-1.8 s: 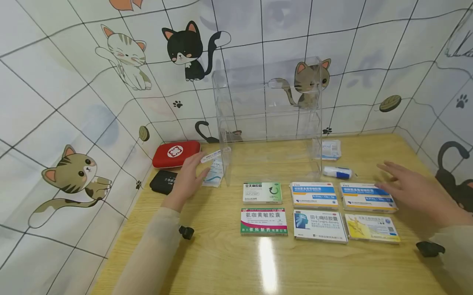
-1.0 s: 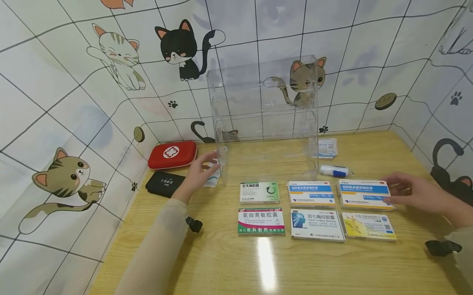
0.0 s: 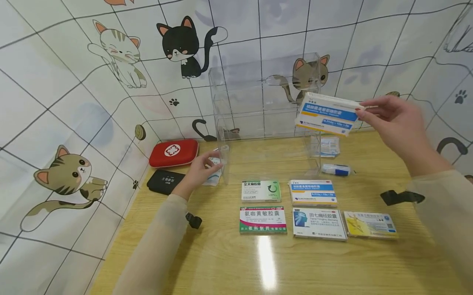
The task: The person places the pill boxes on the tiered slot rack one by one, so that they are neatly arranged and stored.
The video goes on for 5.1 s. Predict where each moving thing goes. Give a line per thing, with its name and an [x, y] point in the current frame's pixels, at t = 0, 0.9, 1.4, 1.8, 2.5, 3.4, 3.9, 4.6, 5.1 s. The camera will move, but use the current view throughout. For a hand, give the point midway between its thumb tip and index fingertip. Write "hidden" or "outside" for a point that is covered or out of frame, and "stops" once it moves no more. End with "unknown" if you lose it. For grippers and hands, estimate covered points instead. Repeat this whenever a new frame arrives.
white, blue and orange pill box: [327, 115] [247, 59] [240, 71] stops
yellow and white pill box: [370, 225] [370, 225] [370, 225] [370, 225] [370, 225] [369, 224] [374, 221] [355, 146] [324, 74]
right hand: [363, 109] [270, 53] [261, 62] [281, 89] [348, 163] [390, 221] [395, 215] [383, 141] [353, 67]

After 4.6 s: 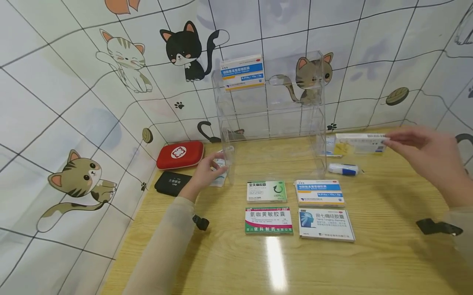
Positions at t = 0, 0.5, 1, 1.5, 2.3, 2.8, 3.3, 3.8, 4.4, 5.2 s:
yellow and white pill box: [359, 144] [324, 72] [298, 44] [290, 64] [289, 67] stops
white, blue and orange pill box: [319, 192] [319, 192] [319, 192] [319, 192] [319, 192] [319, 192] [320, 192] [322, 193] [306, 164] [260, 89]
right hand: [390, 139] [356, 64] [325, 38] [313, 52] [336, 112] [342, 172] [339, 188] [343, 187] [331, 157] [283, 81]

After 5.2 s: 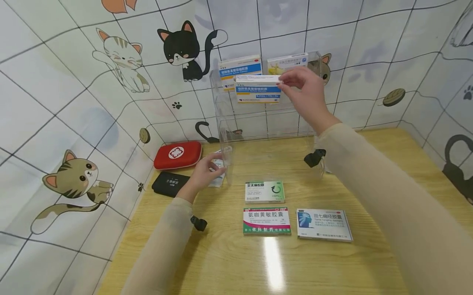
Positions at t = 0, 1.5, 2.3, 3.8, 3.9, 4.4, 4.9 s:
white, blue and orange pill box: [258, 89] [246, 99] stops
white pill box with blue head picture: [324, 225] [324, 225] [324, 225] [301, 116] [299, 97] [296, 73] [292, 88]
right hand: [281, 82] [325, 189] [344, 221] [333, 111] [331, 93] [324, 63] [317, 76]

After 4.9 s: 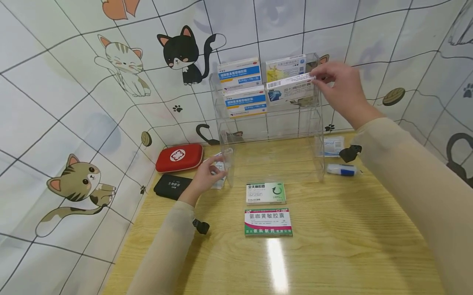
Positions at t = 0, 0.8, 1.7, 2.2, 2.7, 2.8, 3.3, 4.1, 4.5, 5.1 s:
pink, white and green pill box: [268, 222] [268, 222] [268, 222] [268, 222] [268, 219] [266, 212] [259, 152] [250, 126] stops
right hand: [314, 77] [309, 107] [289, 213] [289, 219] [290, 208] [289, 202] [284, 147] [271, 118] [275, 123] [288, 180]

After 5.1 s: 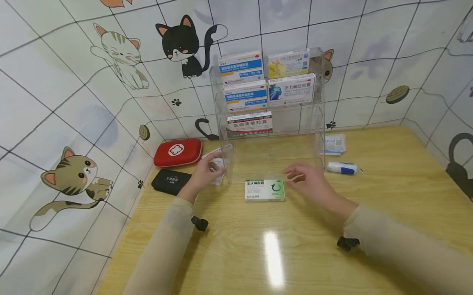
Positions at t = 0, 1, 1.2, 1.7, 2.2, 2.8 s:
white and light green pill box: [265, 190] [263, 193] [264, 194] [265, 188] [286, 135] [300, 103]
right hand: [288, 178] [285, 190] [286, 190] [289, 183] [314, 130] [328, 96]

